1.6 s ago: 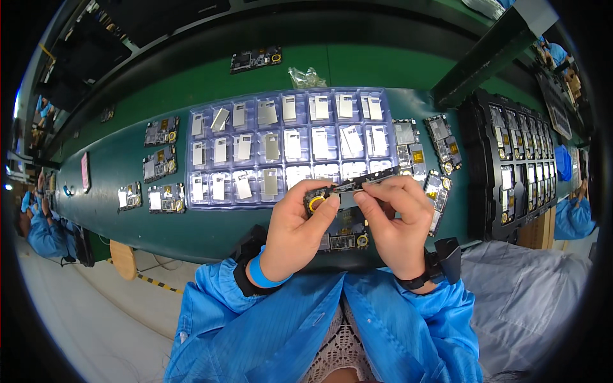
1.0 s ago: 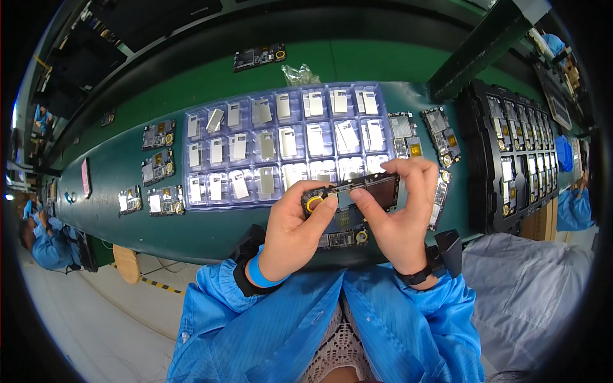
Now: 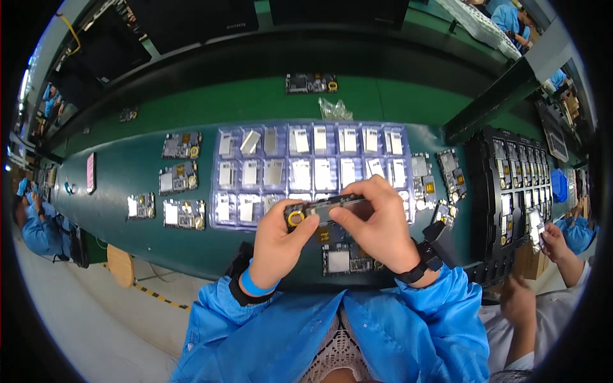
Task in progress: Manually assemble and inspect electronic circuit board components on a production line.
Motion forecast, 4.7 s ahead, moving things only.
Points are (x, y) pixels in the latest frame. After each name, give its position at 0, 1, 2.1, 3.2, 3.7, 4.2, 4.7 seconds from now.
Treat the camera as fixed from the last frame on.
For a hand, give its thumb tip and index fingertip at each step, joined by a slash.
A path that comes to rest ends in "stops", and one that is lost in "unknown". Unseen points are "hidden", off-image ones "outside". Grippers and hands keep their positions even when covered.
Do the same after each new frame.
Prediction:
circuit board with yellow ring: (328, 213) (167, 216) (200, 210) (451, 293) (448, 273) (449, 269) (447, 268)
circuit board with yellow ring: (311, 83) (298, 93) (267, 251) hidden hidden hidden hidden
small metal shield cover: (324, 214) (155, 220) hidden hidden hidden hidden hidden
left hand: (315, 217)/(309, 207) (151, 233)/(150, 219) (181, 229)/(183, 215) (349, 271)/(351, 253) (321, 255)/(324, 242) (316, 250)/(321, 243) unknown
right hand: (336, 211)/(344, 195) (302, 91)/(302, 70) (256, 278)/(272, 245) (453, 304)/(456, 303) (451, 280)/(455, 281) (449, 275)/(456, 277) (455, 277)/(453, 276)

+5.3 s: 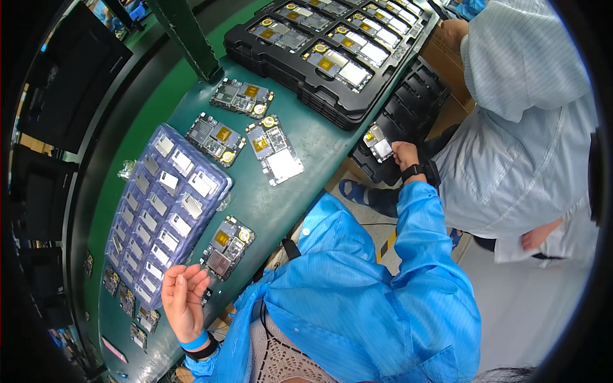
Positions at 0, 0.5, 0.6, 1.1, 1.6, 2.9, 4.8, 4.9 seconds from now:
circuit board with yellow ring: (89, 263) (89, 263) (89, 263) (89, 263) (89, 263) (90, 279) (166, 269) (165, 268)
left hand: (178, 276)/(181, 268) (180, 272)/(184, 263) (180, 268)/(185, 259) (164, 289)/(167, 280) (201, 301)/(185, 300) (149, 318)/(147, 315) (163, 287)/(153, 272) (163, 287)/(152, 271)
right hand: (392, 144)/(390, 145) (387, 146)/(391, 145) (388, 147)/(393, 145) (360, 209)/(358, 203) (68, 261)/(70, 255) (79, 270)/(83, 272) (159, 258)/(155, 254) (159, 261)/(156, 256)

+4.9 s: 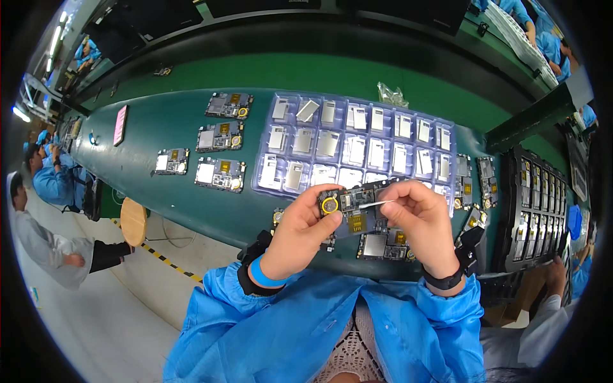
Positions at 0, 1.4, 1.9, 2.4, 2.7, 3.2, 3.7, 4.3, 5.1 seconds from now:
circuit board with yellow ring: (359, 205) (359, 205) (356, 204) (358, 207) (359, 210) (360, 212) (371, 212) (396, 221) (471, 277)
small metal shield cover: (373, 204) (357, 205) (355, 209) (356, 210) (358, 210) (357, 212) (373, 209) (408, 228) hidden
left hand: (340, 215)/(341, 188) (342, 219)/(343, 190) (345, 213)/(339, 197) (346, 213)/(341, 198) (346, 213)/(340, 197) (348, 212)/(343, 197) (365, 215)/(361, 193) (390, 223)/(392, 200) (359, 185)/(357, 171)
right hand: (385, 206)/(384, 197) (369, 203)/(378, 199) (369, 205)/(377, 202) (373, 207)/(384, 199) (372, 203)/(389, 183) (369, 206)/(383, 197) (387, 213)/(399, 197) (428, 236)/(438, 222) (478, 282)/(480, 285)

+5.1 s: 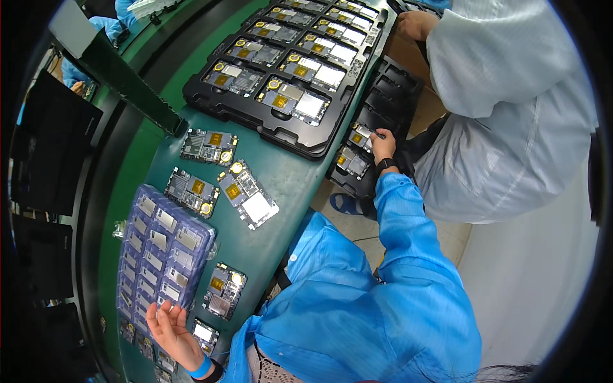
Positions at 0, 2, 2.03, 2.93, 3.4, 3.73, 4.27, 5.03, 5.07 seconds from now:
circuit board with yellow ring: hidden (105, 311) (105, 310) (151, 342) (152, 317) (162, 312) (164, 324) stops
small metal shield cover: hidden hidden hidden hidden (197, 225) (186, 231) (171, 311) (176, 309) (176, 309)
left hand: (158, 312)/(154, 303) (217, 344)/(200, 337) (217, 345)/(200, 338) (168, 363)/(161, 353) (154, 347)/(148, 335) (163, 328)/(159, 315) (176, 326)/(171, 311) (181, 324)/(176, 311) (181, 323)/(176, 311)
right hand: (371, 135)/(377, 131) (106, 303)/(95, 295) (107, 304)/(97, 297) (168, 354)/(163, 343) (200, 227)/(200, 219) (181, 226)/(184, 223) (170, 305)/(168, 301) stops

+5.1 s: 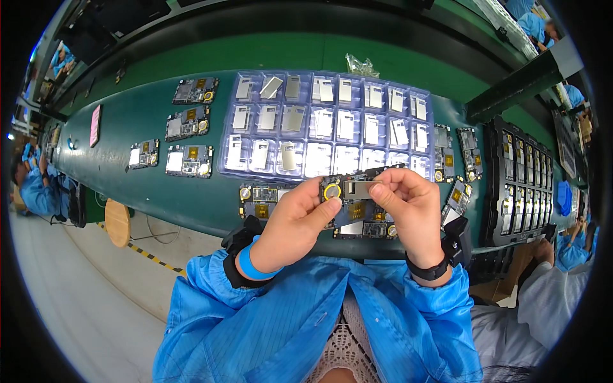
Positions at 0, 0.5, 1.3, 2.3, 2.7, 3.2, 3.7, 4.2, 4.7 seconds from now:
circuit board with yellow ring: (360, 196) (361, 197) (361, 189) (363, 198) (361, 198) (361, 200) (364, 198) (384, 207) (418, 233)
small metal shield cover: (359, 190) (359, 191) (358, 195) (359, 199) (358, 195) (358, 193) (362, 189) (380, 204) (415, 227)
left hand: (338, 200)/(346, 186) (340, 200)/(349, 187) (343, 199)/(342, 188) (347, 198)/(344, 191) (345, 191)/(340, 190) (346, 194)/(343, 188) (352, 189)/(350, 183) (366, 200)/(360, 196) (403, 213)/(400, 194)

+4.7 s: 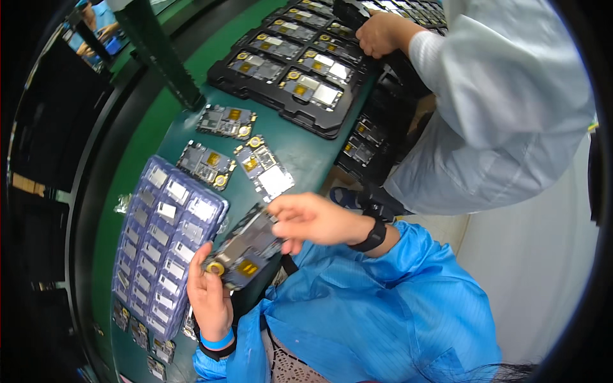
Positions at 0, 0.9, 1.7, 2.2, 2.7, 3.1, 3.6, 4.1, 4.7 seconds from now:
circuit board with yellow ring: (204, 321) (204, 321) (204, 321) (208, 312) (211, 323) (213, 333) (190, 314) (197, 283) (209, 279)
circuit board with yellow ring: (244, 249) (378, 118) hidden hidden hidden hidden hidden hidden hidden
small metal shield cover: hidden hidden hidden hidden hidden hidden (175, 204) (178, 268) (195, 284)
left hand: (205, 269)/(204, 249) (180, 277)/(175, 266) (170, 302)/(166, 295) (216, 328)/(187, 327) (229, 330)/(190, 331) (218, 345)/(195, 336) (180, 337)/(167, 322) (188, 305)/(172, 291) (202, 298)/(187, 281)
right hand: (277, 225)/(270, 218) (389, 124)/(392, 125) (407, 101)/(408, 101) (195, 311)/(185, 301) (212, 326)/(187, 321) (210, 326)/(188, 319) (182, 208)/(181, 194) (177, 256)/(171, 251) (198, 276)/(195, 271)

